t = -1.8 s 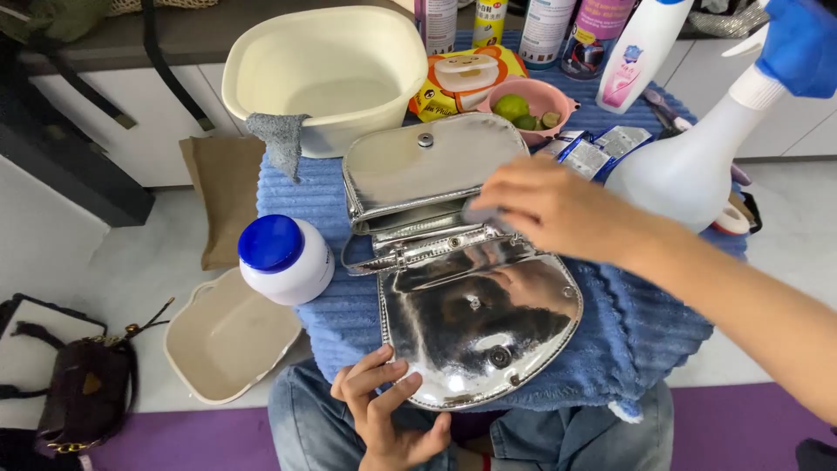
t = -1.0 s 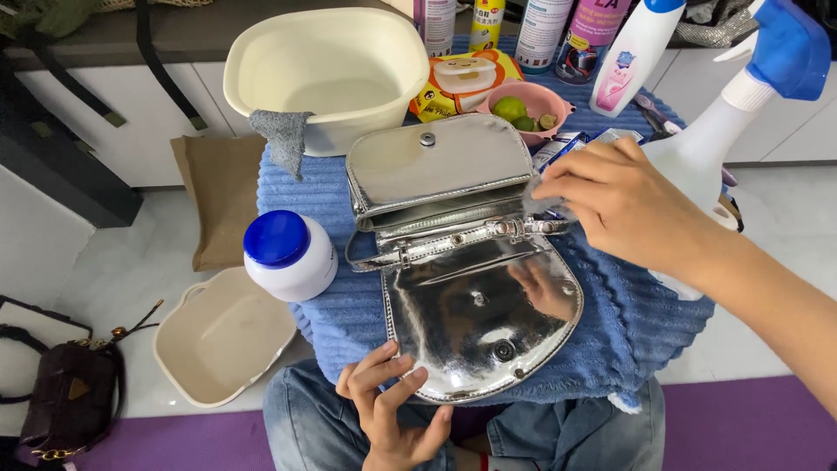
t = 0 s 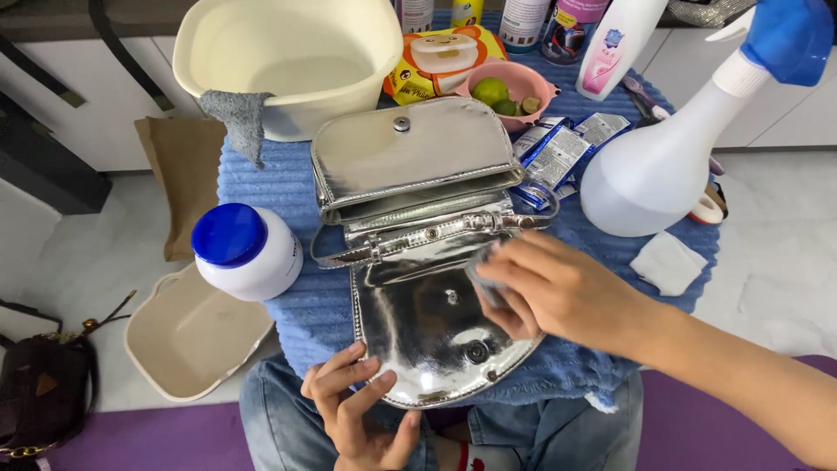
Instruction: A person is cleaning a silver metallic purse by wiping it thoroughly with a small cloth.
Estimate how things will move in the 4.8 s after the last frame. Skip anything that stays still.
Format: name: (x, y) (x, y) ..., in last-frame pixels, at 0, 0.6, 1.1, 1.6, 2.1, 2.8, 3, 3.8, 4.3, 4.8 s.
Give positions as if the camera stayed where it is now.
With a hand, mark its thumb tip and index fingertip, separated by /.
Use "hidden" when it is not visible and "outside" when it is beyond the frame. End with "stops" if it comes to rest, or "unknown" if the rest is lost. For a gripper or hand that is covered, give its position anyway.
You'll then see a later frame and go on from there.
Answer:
small gray fluffy cloth: (485, 275) (475, 331) (428, 313) (445, 341) (408, 291) (407, 379) (387, 360) (395, 377) (519, 325) (518, 288)
left hand: (416, 407)/(390, 375) (413, 402)/(390, 372) (400, 403)/(387, 375) (399, 401)/(389, 374) (399, 401)/(322, 336) (420, 417)/(337, 336) (419, 417)/(347, 337) (377, 385)/(354, 327) stops
right hand: (511, 288)/(484, 268) (502, 355)/(468, 327) (460, 320)/(423, 312) (470, 335)/(425, 338) (429, 282)/(401, 284) (428, 374)/(397, 392) (411, 358)/(371, 363) (424, 371)/(380, 377) (558, 316)/(518, 325) (529, 292)/(512, 280)

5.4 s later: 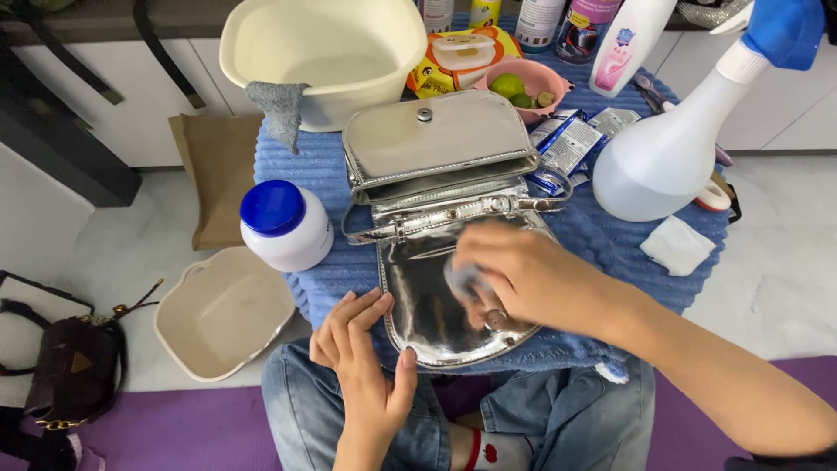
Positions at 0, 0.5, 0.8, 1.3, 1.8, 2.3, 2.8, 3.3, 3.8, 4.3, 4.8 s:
small gray fluffy cloth: (462, 277) (422, 255) (399, 262) (448, 275) (419, 278) (435, 314) (445, 293) (466, 270) (431, 248) (558, 277) (446, 295)
left hand: (415, 348)/(390, 297) (417, 350)/(389, 298) (416, 353)/(373, 298) (407, 365)/(363, 292) (427, 367)/(366, 294) (436, 362)/(365, 296) (442, 361)/(371, 297) (437, 364)/(402, 297) (434, 355)/(405, 298) (431, 357)/(394, 304) (432, 356)/(373, 307)
right hand: (490, 272)/(468, 278) (438, 259)/(436, 261) (411, 262)/(394, 256) (473, 259)/(444, 273) (439, 264)/(416, 279) (461, 317)/(444, 322) (470, 285)/(442, 297) (494, 258)/(466, 266) (450, 263)/(434, 252) (584, 283)/(546, 271) (471, 297)/(433, 297)

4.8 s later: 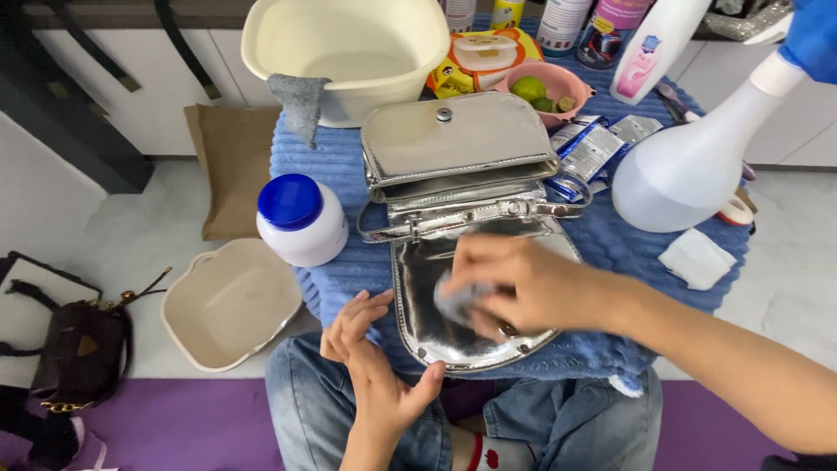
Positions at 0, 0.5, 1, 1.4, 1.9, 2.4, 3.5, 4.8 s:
small gray fluffy cloth: (460, 298) (456, 340) (449, 320) (420, 312) (408, 253) (430, 316) (512, 304) (560, 298)
left hand: (444, 360)/(386, 308) (450, 364)/(386, 311) (452, 365)/(378, 313) (449, 364)/(379, 309) (463, 382)/(382, 310) (466, 377)/(381, 309) (467, 366)/(383, 300) (463, 362)/(389, 299)
right hand: (486, 302)/(448, 301) (464, 361)/(438, 363) (472, 325)/(436, 334) (439, 309)/(408, 316) (429, 249)/(398, 251) (452, 317)/(417, 317) (541, 306)/(503, 307) (598, 292)/(553, 295)

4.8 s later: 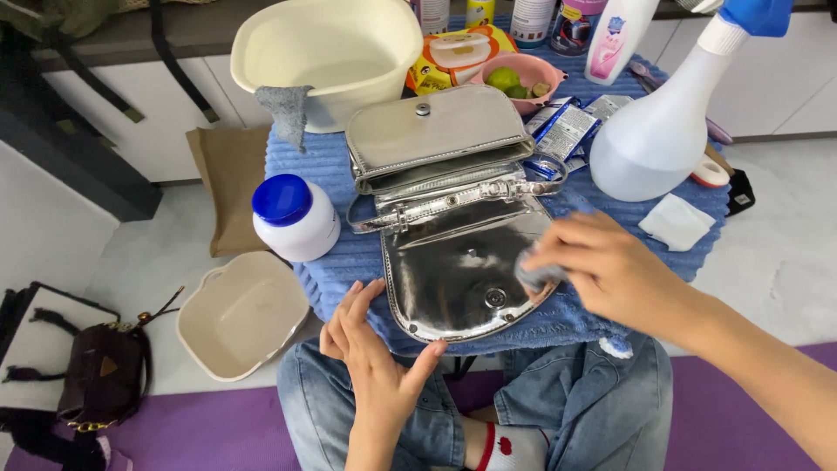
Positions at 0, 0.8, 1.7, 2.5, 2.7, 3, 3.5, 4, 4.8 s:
small gray fluffy cloth: (536, 272) (525, 294) (487, 232) (416, 298) (424, 256) (411, 301) (417, 306) (736, 364) (653, 65)
left hand: (449, 338)/(376, 285) (437, 334)/(376, 284) (443, 334)/(378, 285) (441, 335)/(376, 286) (442, 335)/(377, 285) (443, 334)/(374, 287) (452, 346)/(375, 285) (423, 341)/(373, 289) (373, 347)/(360, 325)
right hand: (572, 264)/(529, 269) (562, 295)/(519, 296) (512, 222)/(476, 220) (440, 295)/(402, 299) (449, 250)/(417, 256) (441, 295)/(399, 312) (445, 301)/(404, 304) (749, 373)/(710, 350) (671, 55)/(681, 46)

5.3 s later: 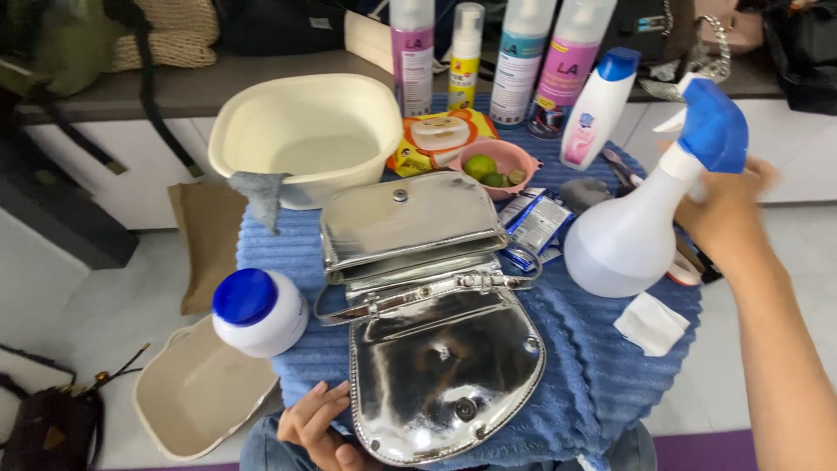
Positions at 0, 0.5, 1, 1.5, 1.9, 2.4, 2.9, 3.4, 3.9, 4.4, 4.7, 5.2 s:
gray microfiber rag: (260, 195) (260, 195) (257, 185) (281, 168) (293, 98) (272, 108) (280, 115) (293, 113) (270, 111) (272, 108) (275, 65) (296, 100)
left hand: (344, 453)/(345, 402) (234, 160)/(225, 122) (244, 156)/(249, 148) (280, 179)/(285, 177) (280, 77)/(283, 87) (277, 68)/(285, 100) (282, 67)/(283, 95) (304, 112)/(310, 99) (272, 70)/(271, 100) (276, 62)/(276, 97) (281, 42)/(287, 62) (301, 78)/(306, 67)
right hand: (656, 183)/(663, 158) (628, 397)/(674, 343) (584, 406)/(619, 344) (614, 356)/(593, 351) (576, 413)/(606, 355) (587, 400)/(609, 352) (584, 406)/(603, 359) (584, 405)/(599, 361) (583, 405)/(594, 362) (586, 405)/(593, 363) (587, 409)/(589, 364) (598, 406)/(617, 356)

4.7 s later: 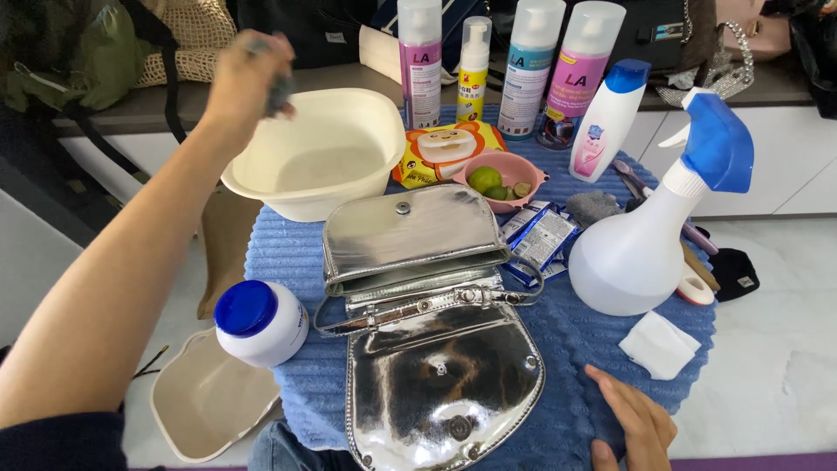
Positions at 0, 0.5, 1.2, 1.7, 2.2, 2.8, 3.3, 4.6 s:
gray microfiber rag: (277, 86) (298, 119) (443, 267) (473, 290) (448, 347) (448, 377) (438, 296) (418, 360)
left hand: (283, 63)/(290, 82) (302, 98)/(307, 86) (440, 303)/(398, 243) (436, 347)/(430, 340) (430, 358)/(433, 306) (335, 328)/(393, 217) (313, 461)/(344, 386) outside/(379, 468)
right hand: (593, 432)/(596, 384) (602, 430)/(621, 379) (465, 269)/(464, 258) (512, 242)/(514, 221) (466, 399)/(440, 314) (459, 344)/(446, 330) (470, 333)/(445, 302) (428, 392)/(413, 375)

